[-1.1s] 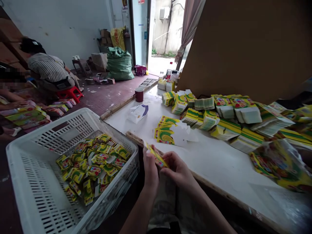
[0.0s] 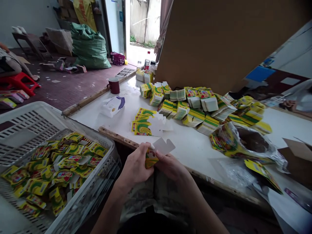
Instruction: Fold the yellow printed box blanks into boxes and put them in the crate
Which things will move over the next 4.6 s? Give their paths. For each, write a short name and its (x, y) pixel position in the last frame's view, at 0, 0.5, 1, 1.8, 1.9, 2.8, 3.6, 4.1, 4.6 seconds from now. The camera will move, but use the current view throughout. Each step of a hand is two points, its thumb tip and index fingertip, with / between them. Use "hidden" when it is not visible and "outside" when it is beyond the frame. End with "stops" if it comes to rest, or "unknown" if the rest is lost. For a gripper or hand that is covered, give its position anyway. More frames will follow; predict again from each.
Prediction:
yellow printed box blank: (152, 157) (151, 150) (147, 150) (67, 145) (66, 156) hidden hidden hidden hidden
yellow printed box blank: (143, 129) (143, 129) (143, 129) (142, 129) (142, 130) (133, 143) (130, 146) (130, 148) (145, 140)
left hand: (151, 164)/(153, 148) (147, 160)/(147, 143) (150, 157)/(147, 142) (94, 143)/(108, 137) (105, 140)/(114, 138) (123, 145)/(131, 139) (136, 147)/(136, 144) (118, 150)/(131, 139) (140, 149)/(128, 133)
right hand: (156, 150)/(146, 148) (156, 152)/(153, 136) (154, 155)/(149, 144) (149, 135)/(150, 130) (149, 135)/(149, 132) (140, 154)/(144, 144) (139, 160)/(140, 155) (137, 166)/(140, 152) (157, 142)/(150, 140)

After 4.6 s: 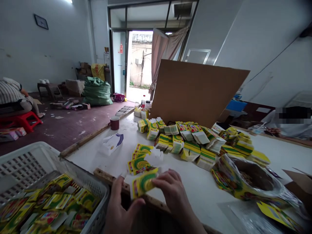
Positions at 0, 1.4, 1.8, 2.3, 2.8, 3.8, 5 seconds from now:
yellow printed box blank: (143, 183) (149, 202) (146, 202) (144, 201) (142, 189) hidden hidden
yellow printed box blank: hidden (140, 167) (140, 167) (140, 167) (140, 167) (139, 164) (124, 190)
left hand: (138, 196)/(125, 175) (149, 209)/(145, 189) (151, 215)/(145, 186) (147, 213)/(142, 184) (142, 195)/(130, 177) (87, 182)/(72, 180) (117, 179)/(125, 179)
right hand: (156, 185)/(149, 183) (152, 206)/(143, 188) (151, 211)/(145, 210) (148, 212)/(142, 209) (152, 199)/(147, 188) (146, 167)/(145, 159) (126, 212)/(132, 190)

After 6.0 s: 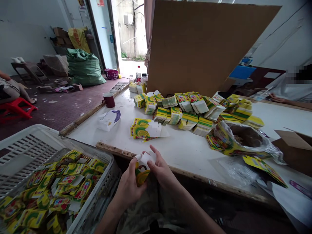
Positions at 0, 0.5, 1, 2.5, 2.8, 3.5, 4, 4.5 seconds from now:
yellow printed box blank: (142, 172) (139, 173) (138, 169) (138, 165) (116, 160) (84, 169) stops
yellow printed box blank: hidden hidden (141, 132) (141, 132) (141, 132) (120, 153) (118, 161) (126, 165)
left hand: (144, 178)/(139, 157) (142, 179)/(140, 161) (138, 176)/(134, 161) (139, 173)/(134, 159) (117, 168)/(109, 156) (110, 169)/(118, 150) (107, 164)/(120, 157) (128, 173)/(122, 151)
right hand: (149, 159)/(151, 145) (138, 171)/(135, 154) (145, 176)/(137, 165) (143, 172)/(139, 157) (135, 157)/(136, 138) (132, 159)/(134, 144) (122, 175)/(126, 160) (137, 166)/(130, 168)

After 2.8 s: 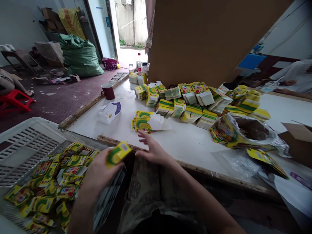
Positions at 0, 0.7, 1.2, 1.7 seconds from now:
yellow printed box blank: (118, 153) (86, 163) stops
yellow printed box blank: (143, 125) (123, 147) (121, 155) (129, 159)
left hand: (120, 161)/(111, 150) (112, 163)/(120, 144) (110, 158)/(123, 151) (131, 167)/(125, 144)
right hand: (137, 151)/(139, 131) (135, 153)/(136, 138) (125, 169)/(129, 154) (140, 160)/(133, 162)

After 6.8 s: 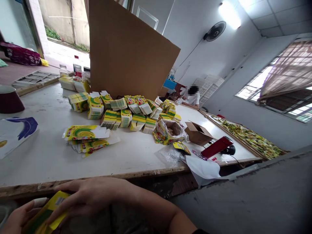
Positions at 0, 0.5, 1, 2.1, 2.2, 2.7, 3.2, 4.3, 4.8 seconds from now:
yellow printed box blank: (49, 213) (58, 210) hidden outside stops
yellow printed box blank: (84, 133) (84, 133) (82, 134) (84, 176) (92, 162) (113, 157) (118, 160) (102, 170) (106, 175)
right hand: (62, 222)/(54, 220) outside/(46, 206) (87, 137)/(90, 132) (94, 174)/(98, 174) (104, 165)/(103, 164) (121, 160)/(118, 163) (124, 163)/(123, 166) (112, 166)/(108, 153) (105, 166)/(100, 153)

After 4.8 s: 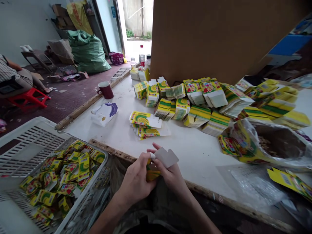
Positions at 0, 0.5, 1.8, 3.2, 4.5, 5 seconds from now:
yellow printed box blank: (154, 169) (145, 163) (86, 165) stops
yellow printed box blank: (143, 119) (143, 119) (148, 136) (144, 160) (155, 181) (149, 174)
left hand: (153, 175)/(153, 157) (145, 172)/(140, 151) (146, 146)/(149, 144) (141, 162)/(142, 153) (159, 192)/(152, 169) (152, 185)/(147, 163)
right hand: (154, 162)/(151, 146) (151, 170)/(142, 163) (151, 147)/(146, 128) (145, 178)/(150, 162) (158, 174)/(153, 156) (154, 184)/(146, 170)

